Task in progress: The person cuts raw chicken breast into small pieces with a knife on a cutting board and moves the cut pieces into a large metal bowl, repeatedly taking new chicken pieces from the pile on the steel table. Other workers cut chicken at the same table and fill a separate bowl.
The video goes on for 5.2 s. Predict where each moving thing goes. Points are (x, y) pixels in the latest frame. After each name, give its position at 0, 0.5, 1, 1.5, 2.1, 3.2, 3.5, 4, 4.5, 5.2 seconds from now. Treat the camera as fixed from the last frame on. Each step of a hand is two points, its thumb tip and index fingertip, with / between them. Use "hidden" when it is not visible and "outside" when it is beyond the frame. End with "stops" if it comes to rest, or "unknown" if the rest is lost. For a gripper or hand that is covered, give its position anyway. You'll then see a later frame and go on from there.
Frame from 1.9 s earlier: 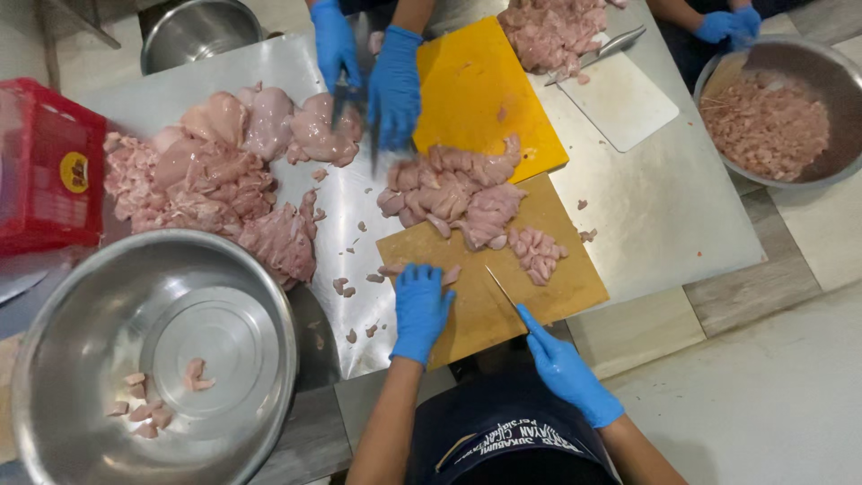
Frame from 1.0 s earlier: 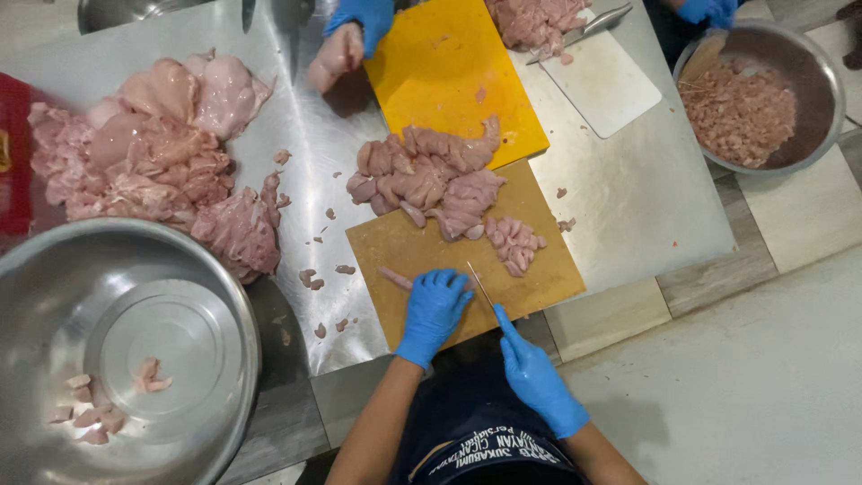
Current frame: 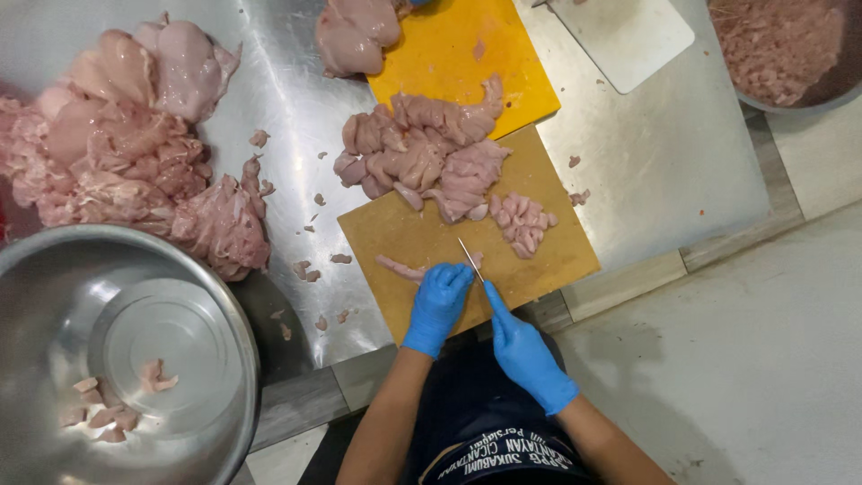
kitchen knife: (481, 276) (507, 270) (481, 294) (534, 284) (477, 295) (513, 263) (496, 290) (457, 304) (460, 301) (490, 281)
long raw chicken strip: (430, 273) (427, 272) (421, 274) (409, 272) (410, 274) (411, 279) (413, 275) (414, 281) (403, 280) (406, 285)
left hand: (467, 282)/(474, 265) (471, 289)/(461, 271) (462, 283)/(459, 273) (485, 250)/(477, 227) (461, 287)/(458, 275) (449, 300)/(430, 269) (438, 290)/(427, 283) (437, 293)/(437, 284) (433, 290)/(434, 282) (423, 304)/(408, 285)
right hand: (496, 323)/(492, 285) (515, 318)/(514, 278) (495, 340)/(491, 299) (536, 332)/(544, 291) (490, 338)/(486, 298) (519, 309)/(520, 269) (507, 335)/(506, 296) (473, 350)/(467, 310) (478, 342)/(467, 304) (500, 331)/(497, 291)

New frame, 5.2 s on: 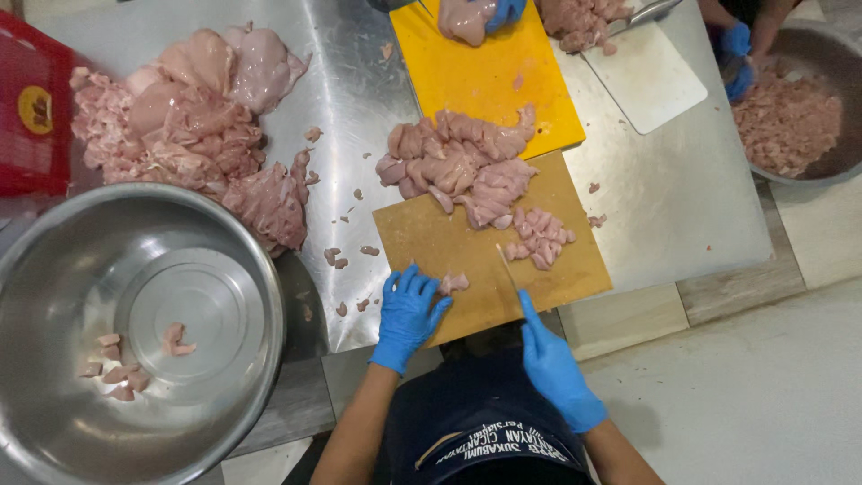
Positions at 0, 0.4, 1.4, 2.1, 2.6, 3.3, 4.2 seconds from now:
kitchen knife: (516, 283) (470, 307) (525, 266) (528, 274) (498, 288) (471, 287) (493, 281)
long raw chicken strip: (435, 283) (431, 288) (436, 284) (419, 265) (451, 264) (450, 262) (440, 274)
left hand: (449, 302)/(437, 283) (448, 298)/(442, 289) (444, 292)/(438, 285) (423, 272)/(417, 263) (448, 286)/(434, 275) (451, 272)/(448, 266) (444, 287)/(430, 271)
right hand: (522, 331)/(521, 293) (486, 349)/(478, 311) (530, 316)/(534, 280) (540, 308)/(534, 272) (515, 333)/(510, 297) (484, 325)/(478, 288) (509, 327)/(506, 291)

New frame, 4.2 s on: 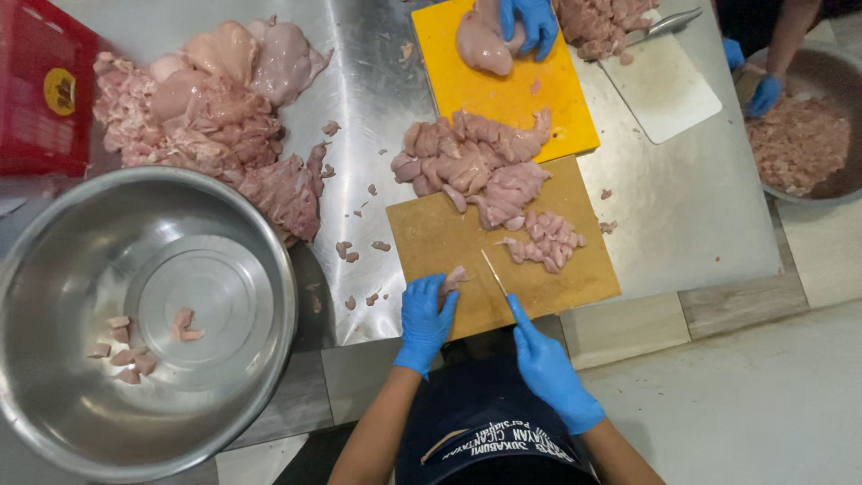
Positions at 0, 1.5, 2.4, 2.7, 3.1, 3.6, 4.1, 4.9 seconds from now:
kitchen knife: (504, 290) (466, 304) (463, 296) (534, 271) (566, 272) (580, 272) (557, 274) (531, 262)
left hand: (454, 293)/(441, 276) (446, 291)/(439, 282) (443, 288)/(438, 283) (448, 295)/(440, 279) (501, 243)/(502, 224) (513, 202)/(523, 191) (503, 239)/(507, 217) (476, 235)/(470, 214)
right hand: (518, 336)/(516, 299) (483, 346)/(476, 310) (482, 333)/(475, 298) (547, 314)/(544, 279) (583, 316)/(580, 280) (596, 311)/(593, 274) (569, 319)/(568, 283) (539, 299)/(538, 266)

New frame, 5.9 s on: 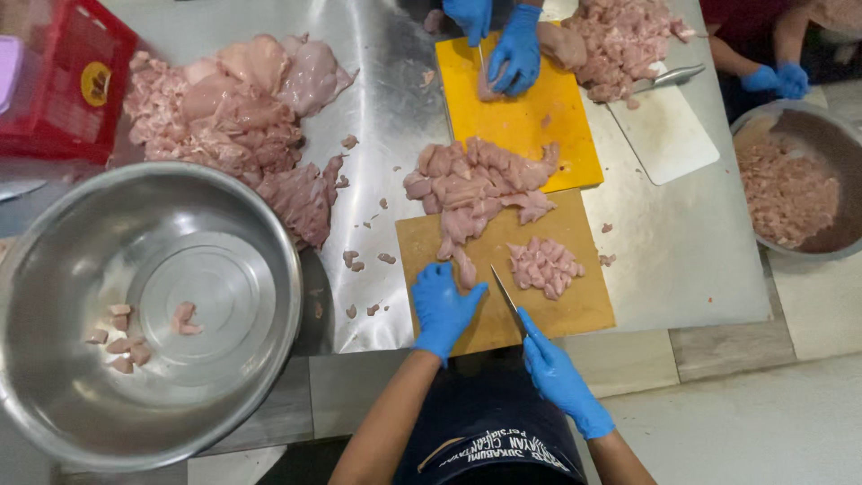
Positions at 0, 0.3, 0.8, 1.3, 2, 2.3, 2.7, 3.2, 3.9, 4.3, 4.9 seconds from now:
kitchen knife: (513, 306) (530, 301) (501, 304) (503, 312) (491, 304) (486, 301) (487, 309) (496, 300) (546, 307) (502, 302) (496, 284)
small raw chicken strip: (465, 267) (488, 276) (488, 275) (485, 276) (476, 276) (475, 275) (473, 283) (472, 279) hidden hidden hidden
left hand: (479, 287)/(450, 270) (484, 299)/(485, 271) (481, 283)/(480, 275) (480, 278)/(478, 271) (475, 283)/(471, 272) (473, 284)/(472, 274) (472, 284)/(470, 275) (471, 281)/(467, 272) (506, 263)/(508, 248) (454, 233)/(460, 222) (433, 244)/(428, 234)
right hand: (525, 344)/(520, 313) (539, 342)/(538, 311) (508, 343)/(509, 307) (509, 352)/(507, 315) (495, 343)/(497, 307) (492, 340)/(492, 305) (496, 350)/(491, 311) (503, 339)/(503, 305) (551, 349)/(558, 314) (513, 346)/(514, 309) (503, 326)/(504, 291)

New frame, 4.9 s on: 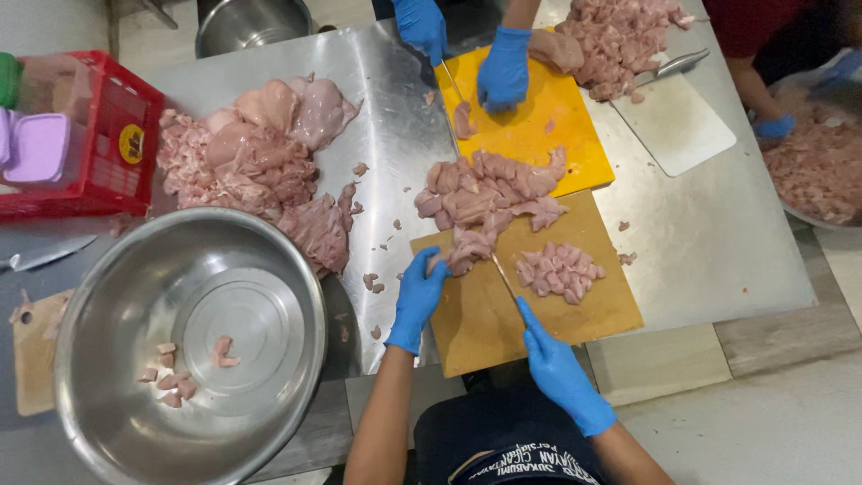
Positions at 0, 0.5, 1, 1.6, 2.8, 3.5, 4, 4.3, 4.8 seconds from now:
kitchen knife: (513, 292) (497, 309) (491, 312) (531, 323) (562, 330) (537, 332) (531, 334) stops
short raw chicken strip: hidden hidden hidden (472, 302) (516, 306) stops
left hand: (446, 259)/(441, 249) (477, 315)/(458, 301) (463, 317)/(462, 309) (487, 341)/(493, 329) (491, 316)/(508, 294) (506, 315)/(499, 307) (510, 321)/(503, 311) stops
right hand: (525, 334)/(522, 298) (521, 346)/(506, 311) (511, 332)/(490, 307) (560, 357)/(541, 324) (581, 370)/(574, 335) (556, 375)/(547, 337) (551, 376)/(540, 339) (550, 372)/(541, 337) (543, 365)/(535, 331)

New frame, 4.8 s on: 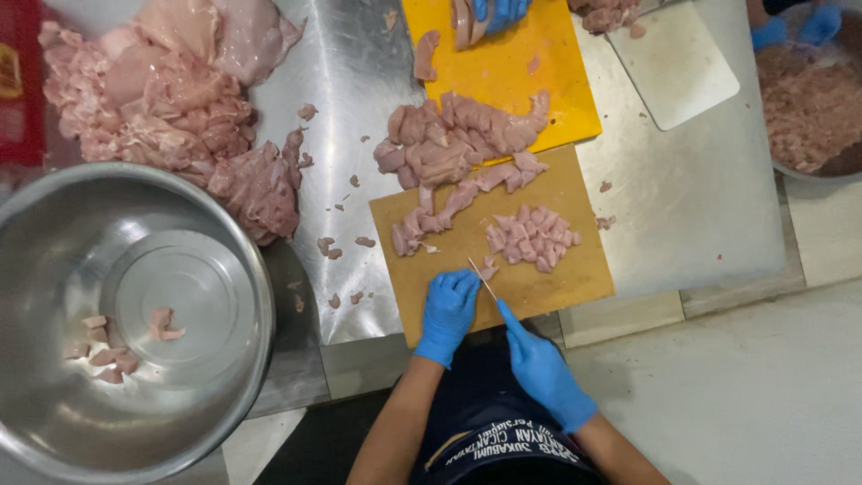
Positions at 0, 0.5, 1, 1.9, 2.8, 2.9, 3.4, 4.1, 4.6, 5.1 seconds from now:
kitchen knife: (494, 296) (488, 301) (481, 289) (502, 272) (494, 280) (489, 286) (503, 289) (492, 295) (481, 288) (477, 289)
raw chicken chunk: (403, 238) (403, 238) (403, 238) (404, 217) (404, 233) (407, 233) (449, 278) (456, 268) stops
left hand: (478, 283)/(474, 274) (469, 289)/(465, 280) (470, 288)/(468, 280) (413, 211)/(402, 196) (417, 235)/(393, 222) (415, 235)/(400, 224) (446, 286)/(444, 265) (458, 277)/(448, 260) (458, 277)/(453, 265) (457, 283)/(460, 271)
right hand: (508, 333)/(502, 298) (502, 342)/(496, 306) (495, 333)/(491, 297) (514, 309)/(511, 275) (507, 322)/(505, 285) (505, 329)/(501, 293) (516, 330)/(515, 292) (507, 335)/(501, 297) (494, 333)/(489, 295) (495, 330)/(488, 291)

